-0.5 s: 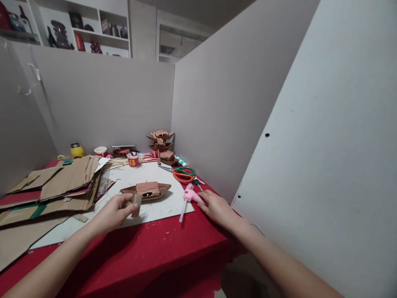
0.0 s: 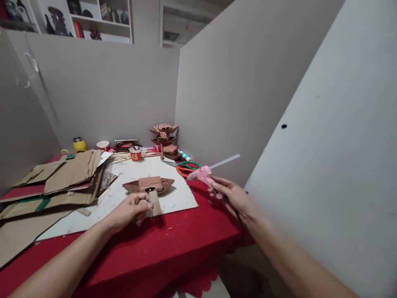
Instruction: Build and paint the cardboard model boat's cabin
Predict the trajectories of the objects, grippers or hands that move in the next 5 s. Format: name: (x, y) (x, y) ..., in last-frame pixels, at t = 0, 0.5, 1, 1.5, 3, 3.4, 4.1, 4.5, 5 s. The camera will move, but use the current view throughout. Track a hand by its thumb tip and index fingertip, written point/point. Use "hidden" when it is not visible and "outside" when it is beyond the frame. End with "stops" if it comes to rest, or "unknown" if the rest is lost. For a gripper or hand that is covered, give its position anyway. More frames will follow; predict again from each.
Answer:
small cardboard strip: (154, 204) (154, 204) (153, 201) (151, 193) (146, 196) (148, 201) (150, 205) (151, 206) (147, 206)
left hand: (154, 204)/(149, 206) (155, 206)/(150, 209) (152, 205)/(151, 211) (150, 205)/(152, 207) (144, 194)/(149, 191) (151, 207)/(154, 200) (149, 213)/(156, 195) (150, 214)/(157, 196) (150, 202)/(155, 199)
right hand: (208, 181)/(205, 181) (212, 186)/(215, 182) (149, 194)/(156, 198) (152, 186)/(154, 193) (155, 185)/(158, 201) (151, 191)/(154, 206) (147, 199)/(155, 212) (152, 204)/(156, 212) (149, 202)/(153, 207)

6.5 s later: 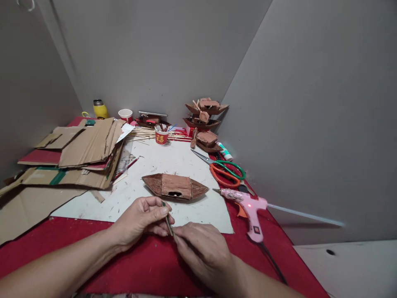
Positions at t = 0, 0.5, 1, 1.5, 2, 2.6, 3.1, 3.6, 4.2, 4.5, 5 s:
small cardboard strip: (168, 221) (167, 218) (168, 217) (169, 219) (166, 210) (172, 224) (175, 223) (177, 221) (181, 223) (179, 221) (180, 232)
left hand: (171, 209)/(172, 213) (169, 205)/(169, 210) (168, 203)/(168, 209) (171, 207)/(171, 209) (165, 204)/(170, 198) (179, 228)/(174, 238) (163, 232)/(181, 216) (167, 231)/(184, 213) (168, 234)/(185, 215) (168, 233)/(184, 213) (181, 241)/(192, 239)
right hand: (179, 236)/(171, 238) (178, 234)/(170, 234) (177, 231)/(170, 231) (179, 228)/(173, 233) (182, 217)/(180, 223) (176, 224)/(176, 230) (179, 222)/(173, 241) (181, 221)/(175, 234) (181, 222)/(182, 236) (181, 219)/(178, 234) (179, 233)/(184, 244)

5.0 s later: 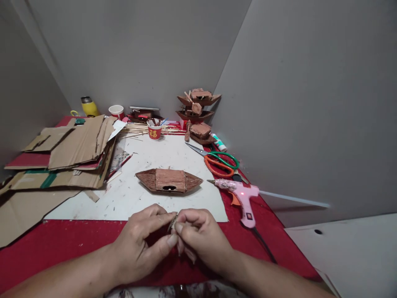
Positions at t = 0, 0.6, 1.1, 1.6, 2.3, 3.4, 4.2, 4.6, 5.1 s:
small cardboard strip: (173, 226) (170, 230) (167, 227) (162, 221) (141, 191) (162, 221) (167, 219) (166, 205) (166, 214)
green-backed paper layer: hidden hidden hidden hidden (155, 263) (142, 274) stops
left hand: (173, 235)/(184, 232) (163, 226)/(167, 233) (162, 230)/(167, 231) (153, 207)/(153, 226) (144, 187)/(141, 190) (166, 232)/(173, 215) (163, 223)/(159, 237) (162, 215)/(159, 228) (158, 228)/(150, 240)
right hand: (172, 227)/(177, 237) (171, 230)/(175, 243) (167, 221)/(172, 240) (173, 241)/(175, 259) (163, 277)/(166, 294) (169, 216)/(168, 221) (173, 205)/(175, 203) (170, 221)/(171, 220) (166, 227)/(169, 232)

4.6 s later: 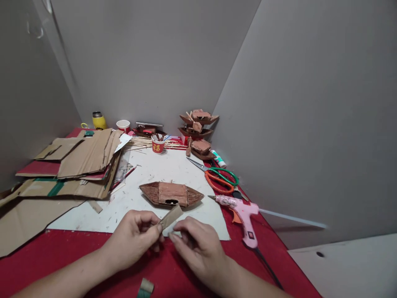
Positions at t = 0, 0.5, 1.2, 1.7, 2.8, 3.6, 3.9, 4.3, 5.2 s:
small cardboard strip: (170, 218) (169, 228) (173, 215) (171, 233) (172, 233) (175, 237) (173, 236) (175, 238) (152, 205)
left hand: (166, 228)/(163, 241) (161, 242)/(154, 254) (168, 224)/(168, 237) (173, 237)/(181, 237) (163, 240)/(177, 227) (167, 245)/(180, 235) (163, 238)/(174, 233) (163, 241)/(175, 228) (156, 205)/(152, 215)
right hand: (174, 234)/(175, 234) (168, 242)/(171, 247) (184, 217)/(182, 215) (173, 233)/(177, 244) (177, 232)/(173, 242) (175, 249)/(176, 260) (175, 249)/(174, 260) (178, 258)/(178, 269) outside

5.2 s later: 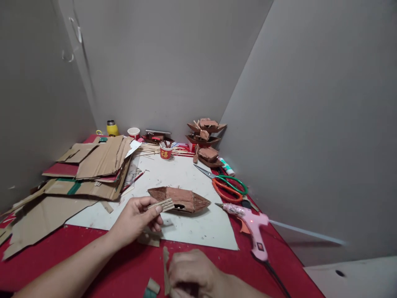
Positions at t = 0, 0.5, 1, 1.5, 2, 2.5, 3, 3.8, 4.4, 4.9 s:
small cardboard strip: (161, 206) (168, 240) stops
small cardboard strip: (150, 241) (150, 241) (153, 241) (146, 224) (149, 236) (174, 238) (174, 239) (178, 251) (174, 241) (177, 241)
green-backed paper layer: (152, 289) (152, 289) (152, 289) (140, 292) hidden hidden hidden hidden hidden hidden
brown paper layer: (166, 269) (203, 237) (201, 239) (148, 297) hidden hidden hidden hidden hidden hidden
left hand: (165, 205)/(161, 215) (163, 220)/(162, 221) (146, 243)/(149, 242) (153, 226)/(152, 218) (149, 241)/(154, 224) (175, 251)/(175, 239) (177, 253)/(178, 243) (179, 244)/(182, 260) (171, 245)/(171, 254) (169, 238)/(166, 252)
right hand: (174, 295)/outside (214, 250)/(207, 260) (212, 250)/(203, 260) outside (169, 260)/(167, 269) (179, 234)/(177, 250) (177, 234)/(177, 250) (179, 249)/(183, 258) (177, 244)/(184, 260) (181, 253)/(188, 271)

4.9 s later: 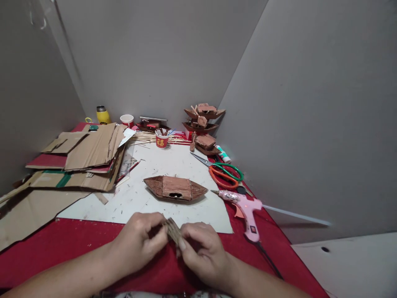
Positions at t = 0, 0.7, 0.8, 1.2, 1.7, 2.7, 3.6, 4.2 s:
small cardboard strip: (174, 232) (136, 183) (133, 181) (162, 214) (183, 202) (180, 217) (182, 202) (177, 209)
green-backed paper layer: hidden (157, 269) (129, 277) (112, 273) (112, 273) hidden hidden hidden
left hand: (165, 229)/(163, 242) (144, 182)/(144, 193) (141, 178)/(142, 193) (167, 212)/(165, 226) (164, 236)/(170, 227) (113, 262)/(120, 255) (153, 176)/(152, 168) (172, 198)/(168, 212)
right hand: (178, 243)/(185, 260) (172, 288)/(158, 285) outside/(141, 286) (174, 226)/(170, 221) (190, 204)/(191, 207) (191, 221)/(187, 212) (191, 202)/(186, 202) (191, 205)/(188, 203)

